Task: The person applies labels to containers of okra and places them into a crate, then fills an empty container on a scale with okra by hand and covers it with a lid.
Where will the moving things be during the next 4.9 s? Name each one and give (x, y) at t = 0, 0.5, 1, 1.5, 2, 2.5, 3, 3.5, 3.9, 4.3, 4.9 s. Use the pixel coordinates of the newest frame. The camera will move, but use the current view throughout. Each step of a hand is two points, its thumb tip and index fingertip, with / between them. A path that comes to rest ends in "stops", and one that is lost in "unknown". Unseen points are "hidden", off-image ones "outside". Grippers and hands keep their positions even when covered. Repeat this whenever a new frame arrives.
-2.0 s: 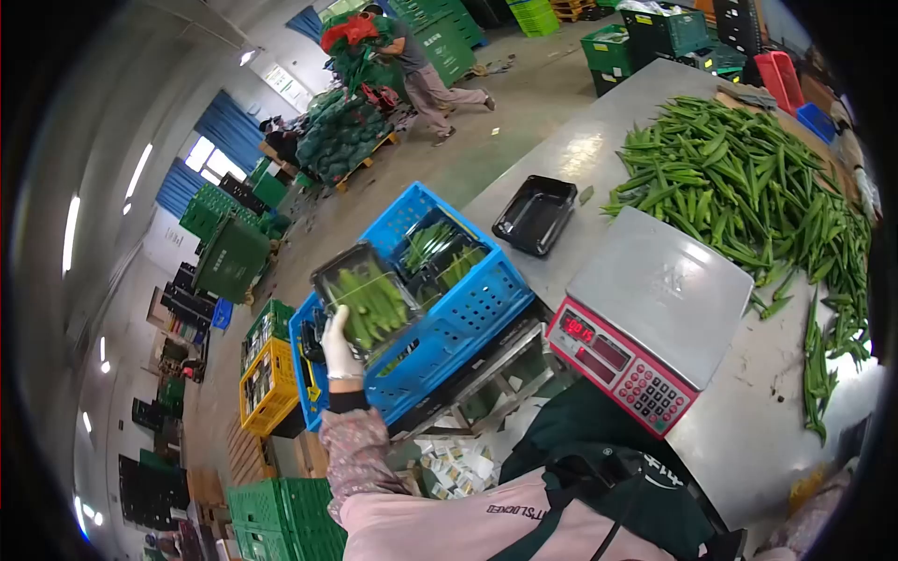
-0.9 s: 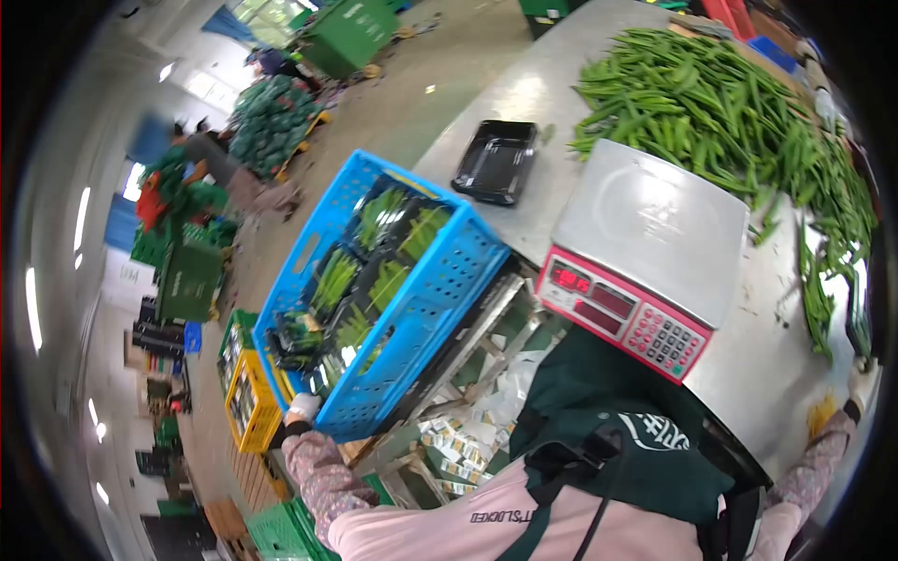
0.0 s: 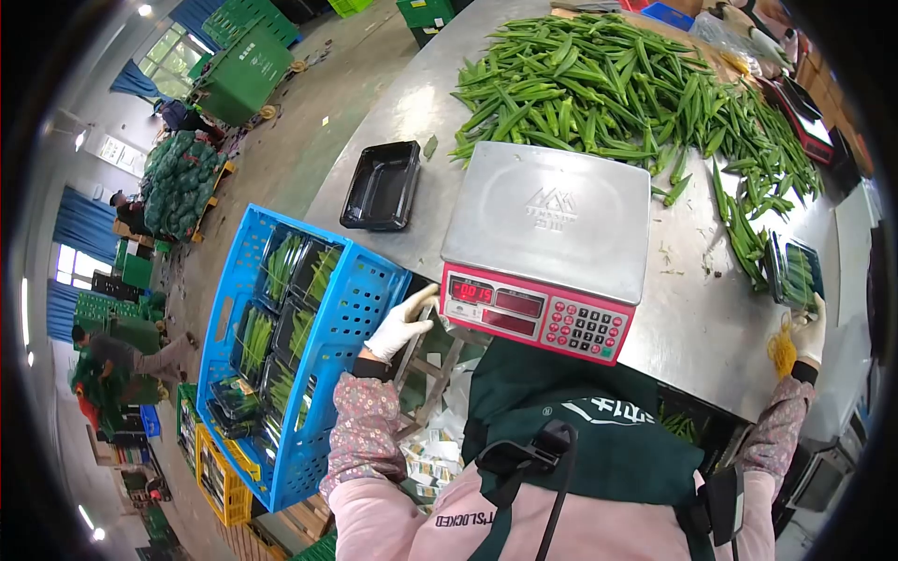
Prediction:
black container of okra: (794, 273) (755, 238) (568, 197) (511, 209) stops
clear plastic lid: (798, 273) (756, 236) (564, 197) (518, 201) stops
yellow rubber band: hidden (756, 238) (555, 203) (446, 300) hidden hidden hidden hidden hidden hidden hidden
strip of printed labels: hidden (427, 345) (413, 370) (381, 420) (335, 468) (339, 491) (316, 485) (314, 474) (325, 494) (310, 482) (316, 463)
green, tan and white label: hidden hidden hidden (380, 418) (240, 402) (269, 451) stops
green, tan and white label: hidden hidden hidden hidden (331, 464) (338, 492) (314, 485) (258, 411) (279, 404) stops
green, tan and white label: hidden hidden hidden hidden hidden hidden hidden (305, 471) (319, 495) (292, 488) (283, 357)
left hand: (431, 322)/(432, 284) (425, 343)/(429, 340) (405, 364)/(408, 354) (370, 418)/(374, 409) (337, 477)/(338, 468) (333, 491)/(322, 478) (309, 487)/(308, 485) (327, 488)/(325, 481) (322, 491)/(309, 481) (307, 482)/(301, 480) (328, 473)/(312, 467)
right hand: (814, 296)/(809, 298) (787, 253)/(781, 251) (624, 180)/(617, 184) (385, 423)/(375, 381) (230, 382)/(236, 374) (258, 442)/(257, 435) (259, 482)/(258, 465) (247, 407)/(248, 388) (257, 390)/(231, 372) (286, 490)/(279, 472) (286, 361)/(278, 333)

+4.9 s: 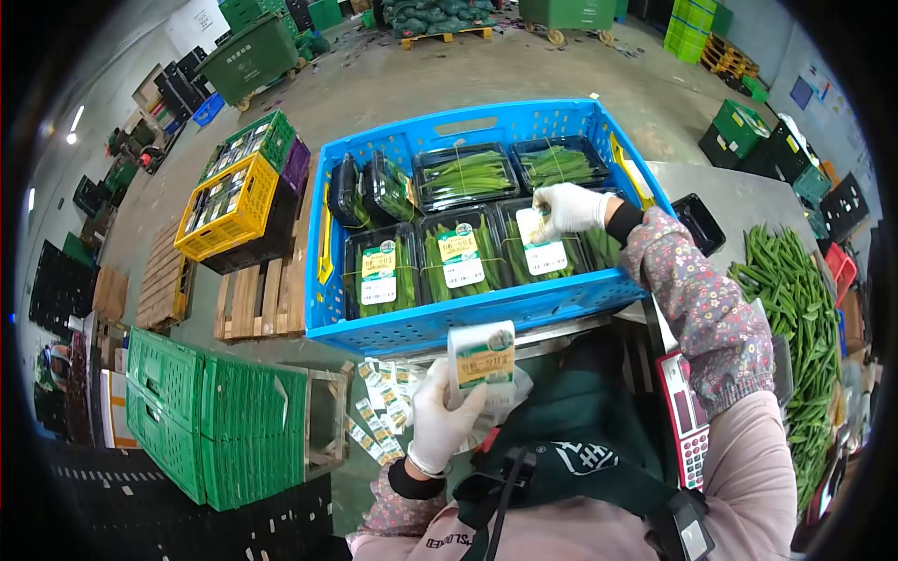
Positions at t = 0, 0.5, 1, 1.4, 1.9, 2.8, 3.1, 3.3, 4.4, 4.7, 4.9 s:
strip of printed labels: (481, 366) (482, 365) (518, 368) (503, 382) (503, 366) (483, 379) (466, 360) (457, 359) (460, 333) (473, 337) (478, 348)
green, tan and white label: (484, 359) (483, 359) (571, 198) (615, 231) stops
green, tan and white label: hidden hidden (522, 349) (503, 383) (505, 360) (563, 156) stops
green, tan and white label: hidden hidden hidden hidden hidden (487, 382) (472, 363) (461, 358) (463, 174) stops
left hand: (481, 388)/(470, 365) (473, 365)/(476, 350) (501, 374)/(499, 371) (504, 384)/(490, 333) (490, 359)/(490, 352) (480, 381)/(470, 327) (458, 355)/(462, 339) (444, 347)/(444, 342) (454, 362)/(455, 355) (468, 365)/(467, 354) (473, 376)/(472, 363)
right hand: (534, 243)/(539, 211) (504, 318)/(496, 267) (574, 186)/(580, 181) (611, 233)/(618, 199) (521, 360)/(505, 313) (567, 159)/(596, 138) (496, 190)/(499, 172) (462, 348)/(452, 319) (508, 165)/(534, 139) (494, 161)/(505, 149) (444, 198)/(450, 166)

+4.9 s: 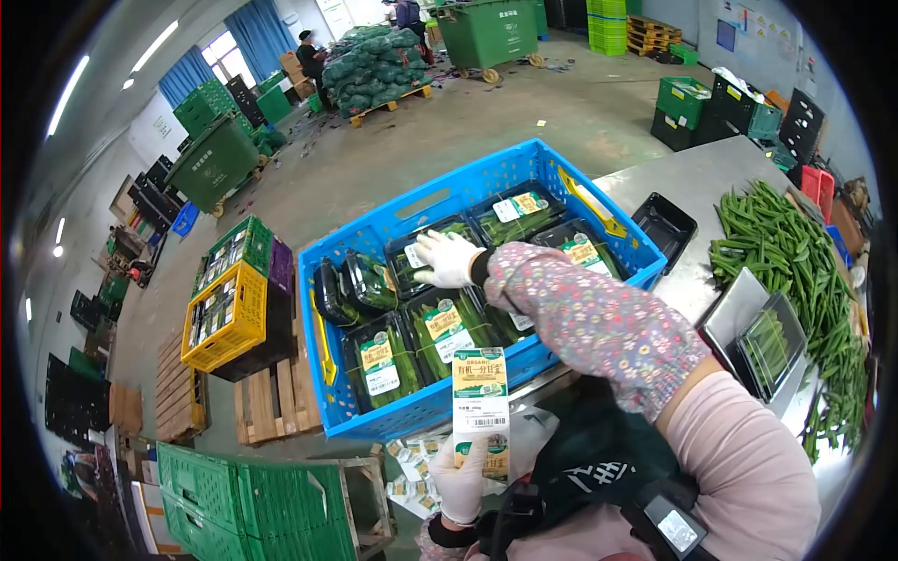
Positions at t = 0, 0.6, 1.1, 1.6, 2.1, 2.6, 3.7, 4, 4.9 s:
black container of okra: (770, 346) (770, 346) (770, 346) (770, 346) (770, 346) (770, 346) (776, 348) (786, 356) (796, 377)
clear plastic lid: (773, 345) (773, 345) (773, 345) (773, 345) (773, 345) (773, 345) (777, 347) (787, 354) (797, 375)
yellow rubber band: (772, 344) (772, 344) (772, 344) (772, 344) (772, 344) (772, 344) (772, 345) (781, 353) (807, 363)
strip of printed labels: (480, 414) (484, 424) (598, 414) (644, 427) (652, 387) hidden hidden hidden hidden
left hand: (482, 439)/(479, 427) (484, 456)/(484, 445) (580, 422)/(569, 370) (655, 407)/(659, 402) (666, 379)/(656, 379) (652, 369)/(637, 346) (779, 321)/(752, 318) (780, 326)/(763, 327) (785, 364)/(786, 342)
right hand: (419, 280)/(418, 248) (504, 363)/(494, 331) (629, 391)/(627, 378) (699, 415)/(698, 403) (720, 432)/(713, 425) unknown

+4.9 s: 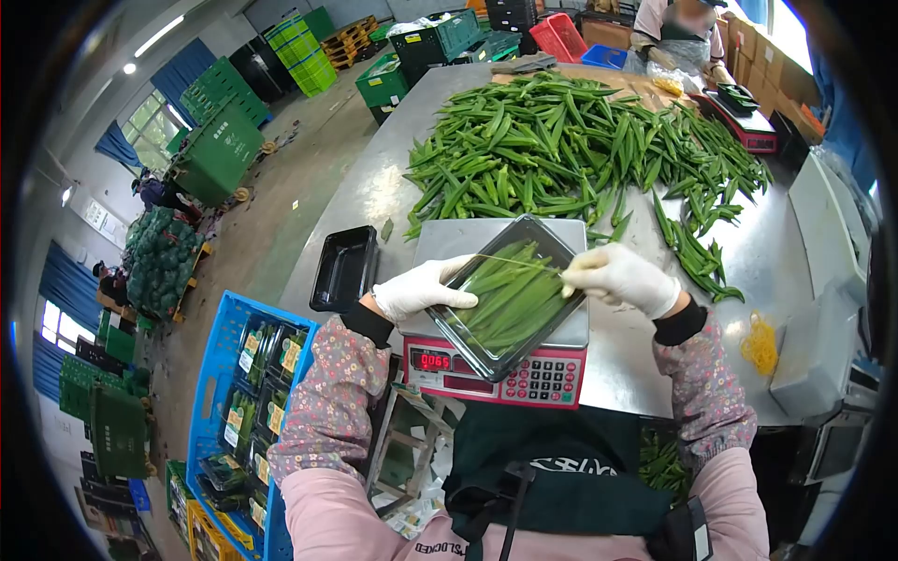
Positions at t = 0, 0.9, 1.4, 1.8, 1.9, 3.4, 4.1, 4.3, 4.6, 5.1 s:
black container of okra: (511, 296) (490, 275) (493, 277) (509, 267) stops
clear plastic lid: (511, 293) (490, 273) (490, 274) (498, 262) (500, 240) (629, 295) (632, 298) (632, 298) (632, 298) (658, 262)
left hand: (479, 301)/(492, 259) (423, 261)/(411, 227) (478, 334)/(436, 261) (467, 319)/(458, 285) (465, 317)/(458, 285) (535, 308)/(529, 295) (610, 409)/(617, 393) (563, 373)/(572, 364) (477, 361)/(486, 347) (526, 320)/(512, 271)
right hand: (567, 278)/(571, 295) (584, 270)/(582, 206) (496, 325)/(488, 296) (494, 293)/(491, 278) (499, 262)/(500, 254) (651, 303)/(651, 273) (677, 458)/(686, 448) (665, 421)/(666, 406) (640, 356)/(648, 344) (701, 333)/(701, 338)

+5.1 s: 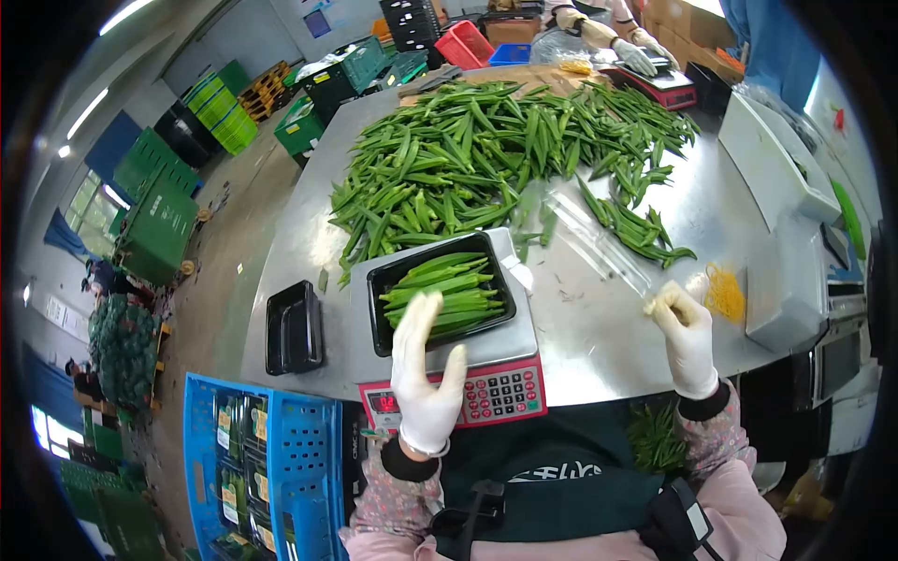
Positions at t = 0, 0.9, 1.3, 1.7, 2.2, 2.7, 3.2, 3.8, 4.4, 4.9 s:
black container of okra: (441, 293) (441, 293) (434, 291) (460, 311) (460, 312) (456, 335) (489, 345) (427, 391) (446, 394) (444, 371)
clear plastic lid: (589, 250) (439, 291) (438, 286) (464, 307) (464, 308) (466, 327) (492, 339) (428, 390) (448, 389) (448, 364)
yellow rubber band: hidden hidden hidden hidden hidden hidden hidden hidden (464, 344) (446, 361)
left hand: (458, 348)/(431, 304) (376, 293)/(357, 271) (368, 287)/(363, 267) (400, 338)/(377, 317) (435, 293)/(438, 296) (424, 339)/(437, 321) (444, 366)/(459, 334) (388, 397)/(411, 350) (407, 387)/(430, 338) (405, 359)/(421, 340)
right hand: (650, 310)/(652, 315) (496, 286)/(507, 300) (485, 272)/(493, 250) (500, 251)/(500, 245) (490, 247)/(494, 245) (540, 222)/(525, 211) (520, 283)/(501, 290) (526, 319)/(525, 346) (529, 395)/(519, 371) (535, 346)/(536, 331)

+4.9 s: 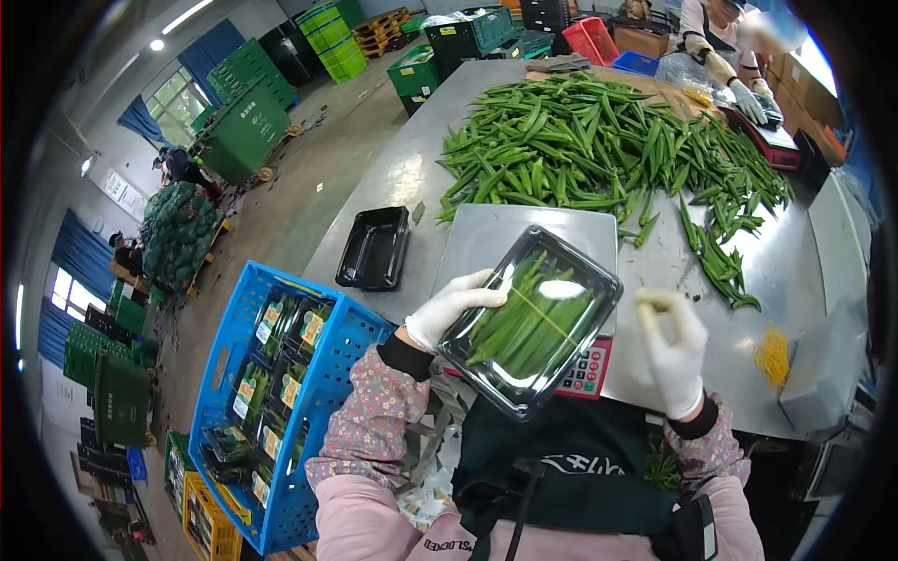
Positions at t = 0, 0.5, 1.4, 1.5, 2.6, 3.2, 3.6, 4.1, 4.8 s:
black container of okra: (530, 323) (540, 297) (277, 324) (271, 321) hidden hidden hidden (272, 314) (272, 314)
clear plastic lid: (532, 320) (540, 295) (275, 323) (268, 319) hidden hidden hidden (269, 313) (269, 313)
left hand: (505, 296)/(520, 286) (428, 292)/(469, 287) (266, 341)/(251, 329) (254, 337)/(252, 344) unknown
right hand: (629, 320)/(634, 306) (604, 286)/(579, 286) (540, 258)/(502, 283) (541, 257)/(507, 277) unknown

